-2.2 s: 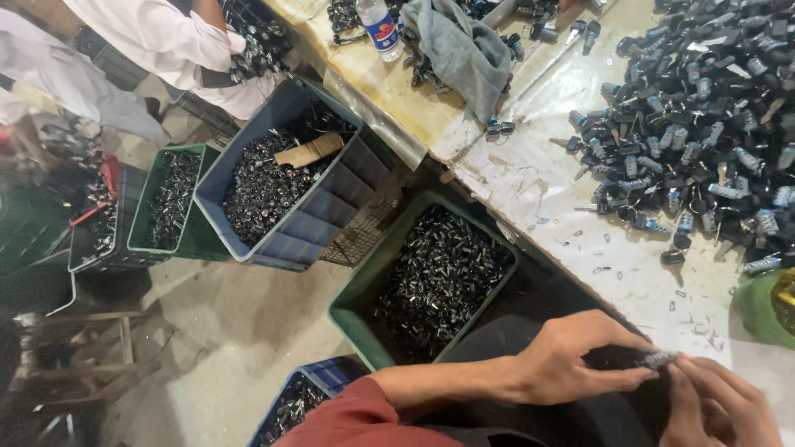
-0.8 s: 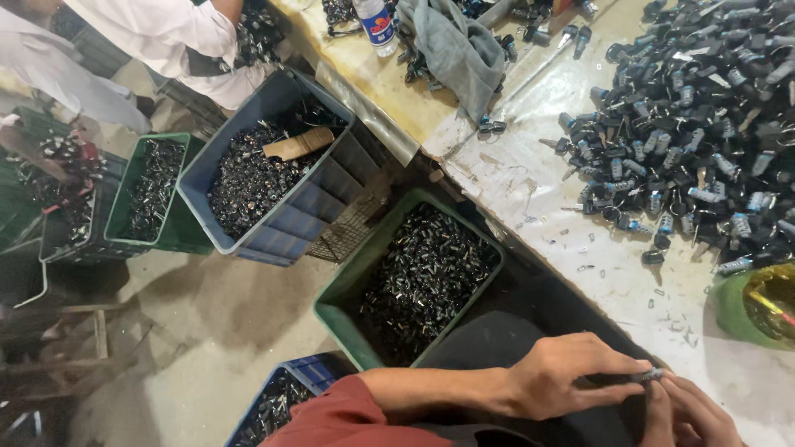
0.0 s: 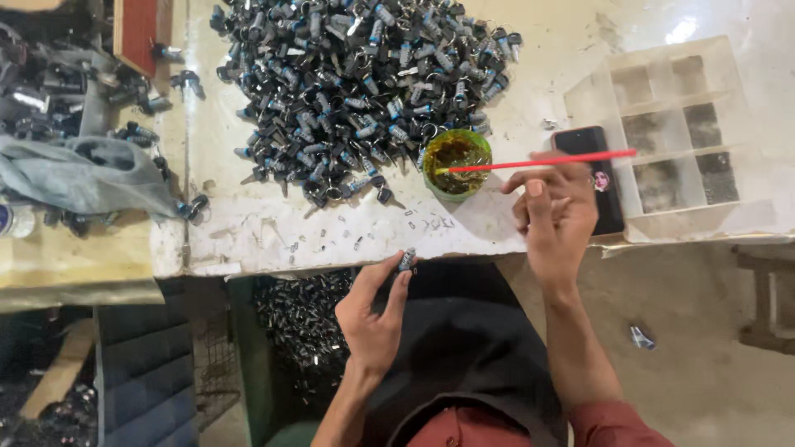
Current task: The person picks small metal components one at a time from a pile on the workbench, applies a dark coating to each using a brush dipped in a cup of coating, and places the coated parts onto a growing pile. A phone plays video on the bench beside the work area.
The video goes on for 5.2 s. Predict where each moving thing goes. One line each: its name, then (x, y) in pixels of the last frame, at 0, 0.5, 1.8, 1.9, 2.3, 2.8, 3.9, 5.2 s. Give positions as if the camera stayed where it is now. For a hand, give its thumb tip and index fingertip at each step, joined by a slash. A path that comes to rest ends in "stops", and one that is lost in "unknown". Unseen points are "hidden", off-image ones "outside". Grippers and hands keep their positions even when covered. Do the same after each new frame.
red-handled paintbrush: (540, 163) (548, 227) (464, 225) (464, 225) (464, 225) (464, 225) (464, 225) (522, 260)
small lock cylinder with keys: hidden hidden hidden (388, 183) (371, 188) (447, 269) (470, 279) (418, 268)
left hand: (404, 275)/(396, 254) (411, 271)/(400, 252) (373, 206)/(368, 185) (374, 203)/(371, 184) (382, 198)/(372, 184) (432, 273)/(442, 277) (465, 288)/(465, 283) (424, 282)/(410, 260)
right hand: (532, 181)/(539, 158) (597, 215)/(566, 230) (472, 241)/(479, 209) (458, 249)/(465, 214) (464, 206)/(465, 199) (473, 273)/(467, 264) (487, 271)/(485, 262) (601, 252)/(569, 259)

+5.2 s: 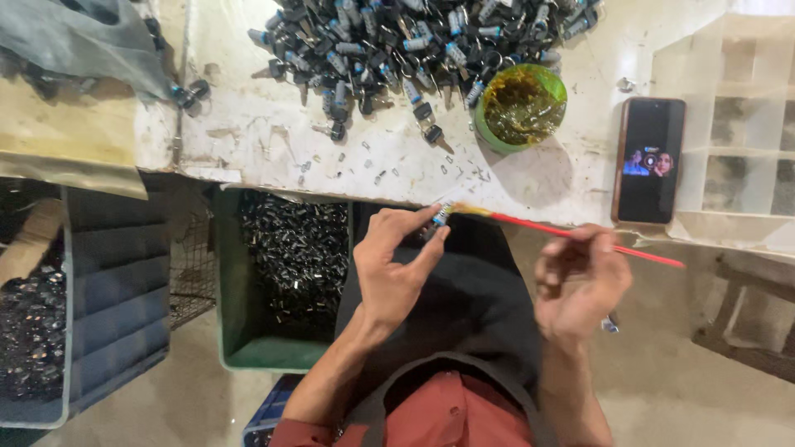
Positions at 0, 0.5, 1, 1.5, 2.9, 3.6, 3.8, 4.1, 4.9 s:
red-handled paintbrush: (569, 235) (611, 176) (610, 147) (610, 147) (610, 147) (610, 147) (604, 150) (589, 212) (621, 154)
small lock cylinder with keys: (421, 109) (421, 109) (401, 133) (377, 151) (468, 255) (474, 233) (452, 218) (445, 210) hidden
left hand: (442, 235)/(434, 208) (342, 235)/(317, 206) (385, 157)/(402, 124) (380, 167)/(370, 147) (468, 259)/(459, 248) (449, 244)/(456, 216) (438, 233)/(434, 207) (441, 226)/(430, 201) (355, 112)/(336, 96)
right hand: (637, 241)/(597, 241) (620, 188)/(604, 178) (460, 225)/(465, 203) (486, 198)/(489, 189) (482, 257)/(493, 253) (493, 224)/(492, 218) (601, 162)/(593, 146) (645, 216)/(608, 211) (480, 215)/(489, 197)

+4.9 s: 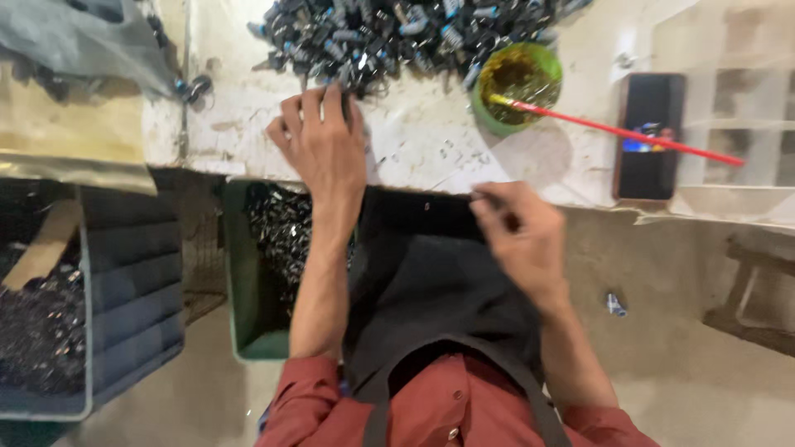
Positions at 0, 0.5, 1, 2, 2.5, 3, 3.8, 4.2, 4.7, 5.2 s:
red-handled paintbrush: (617, 130) (617, 130) (617, 130) (617, 130) (617, 130) (617, 130) (617, 130) (617, 130) (594, 194) (622, 149)
small lock cylinder with keys: (344, 104) (329, 118) hidden hidden hidden (503, 202) (477, 246) (459, 231) (454, 192) (363, 199)
left hand: (354, 101)/(335, 86) (338, 129)/(336, 113) (383, 212)/(388, 199) unknown
right hand: (482, 199)/(490, 180) (482, 210)/(482, 200) (493, 212)/(489, 206) unknown

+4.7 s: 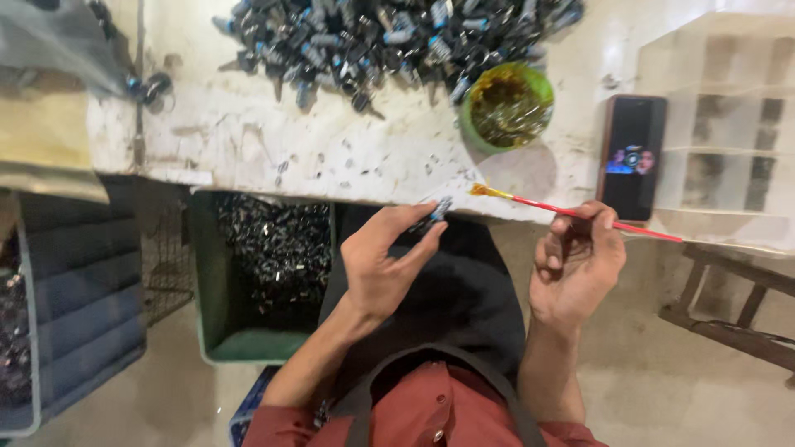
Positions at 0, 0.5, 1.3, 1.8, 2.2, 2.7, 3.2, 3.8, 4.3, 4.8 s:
red-handled paintbrush: (576, 215) (606, 173) (599, 155) stops
small lock cylinder with keys: (439, 211) (342, 216) hidden hidden hidden hidden hidden hidden hidden hidden
small lock cylinder with keys: hidden hidden (325, 134) (441, 239) (450, 249) (459, 264) (414, 233) (403, 213) (429, 207) (452, 230)
left hand: (436, 228)/(424, 203) (355, 234)/(335, 213) (342, 134)/(323, 114) (430, 244)/(440, 229) (438, 252)/(453, 251) (448, 269)/(453, 259) (401, 225)/(420, 225) (399, 230)/(399, 203) (433, 228)/(425, 201) (450, 249)/(442, 227)
right hand: (621, 219)/(588, 217) (609, 172)/(589, 164) (463, 224)/(465, 216) (473, 240)/(475, 238) (466, 252)/(473, 244) (464, 269)/(484, 257) (505, 221)/(516, 215) (439, 221)/(447, 168) (465, 206)/(465, 197) (470, 223)/(470, 211)

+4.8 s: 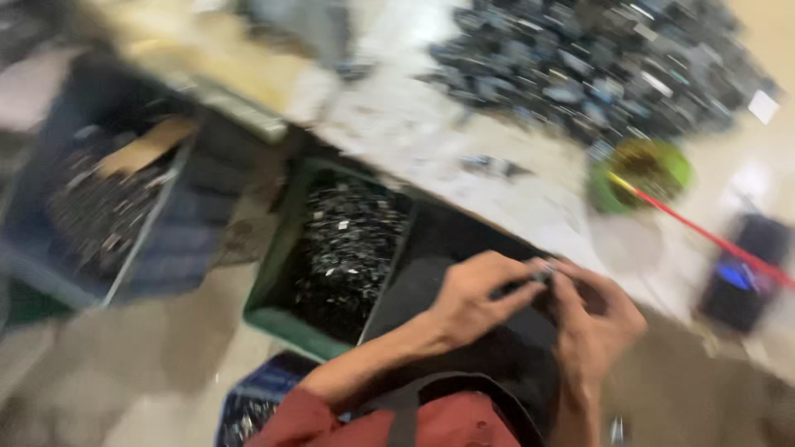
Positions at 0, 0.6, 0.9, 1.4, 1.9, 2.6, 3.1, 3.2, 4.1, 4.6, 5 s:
red-handled paintbrush: (708, 236) (708, 236) (708, 236) outside (683, 313) (726, 247) (726, 247) (726, 247) (726, 247) (726, 247) (672, 293)
small lock cylinder with keys: (540, 273) (538, 283) (540, 282) (524, 251) (527, 254) hidden hidden hidden hidden hidden hidden
small lock cylinder with keys: (487, 165) (487, 165) (487, 165) (487, 165) (487, 165) (489, 158) (444, 212) (470, 234) (547, 291) (523, 260) (540, 249)
left hand: (536, 288)/(537, 264) (527, 292)/(538, 273) (522, 289)/(538, 276) (520, 263)/(523, 238) (521, 268)/(522, 242) (471, 173)/(468, 150) (445, 229)/(444, 215) (465, 243)/(468, 226) (532, 305)/(538, 281) (514, 279)/(518, 252) (521, 269)/(523, 242)
right hand: (558, 275)/(562, 265) (547, 296)/(552, 286) (546, 296)/(554, 291) (767, 316)/(720, 305) (708, 355)/(672, 340) (522, 291)/(529, 273) (510, 288)/(513, 278) (514, 286)/(513, 277) (544, 303)/(555, 305) (673, 278)/(689, 271) (727, 318)/(691, 305)

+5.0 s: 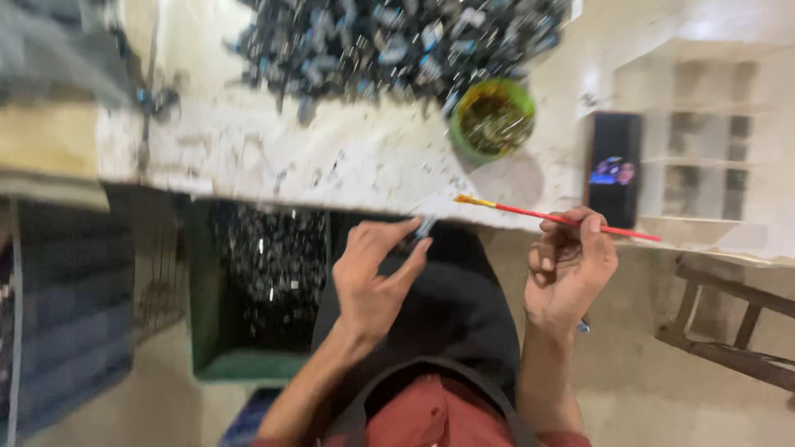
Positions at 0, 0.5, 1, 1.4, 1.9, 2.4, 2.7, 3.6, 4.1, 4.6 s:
red-handled paintbrush: (556, 219) (567, 241) (581, 176) (558, 166) (558, 166) (558, 166) (558, 166) (538, 238) (568, 176) (565, 170)
small lock cylinder with keys: (306, 109) (306, 109) (306, 109) (295, 139) (355, 187) (453, 237) (461, 231) (427, 232) hidden hidden
small lock cylinder with keys: hidden hidden hidden (342, 134) (342, 134) (342, 134) (342, 134) (342, 134) (342, 134) (321, 180)
left hand: (422, 246)/(412, 221) (430, 247)/(417, 221) (324, 216)/(304, 198) (304, 153)/(286, 142) (367, 193)/(362, 176) (452, 252)/(441, 233) (447, 262)/(447, 241) (423, 247)/(414, 222) (341, 233)/(309, 207) (325, 189)/(311, 173)
right hand: (609, 220)/(579, 218) (598, 248)/(572, 244) (556, 180)/(564, 166) (438, 222)/(454, 187) (476, 220)/(476, 211) (471, 224)/(472, 220) (474, 226)/(478, 221) (576, 243)/(545, 239) (560, 190)/(563, 182) (430, 227)/(447, 180)

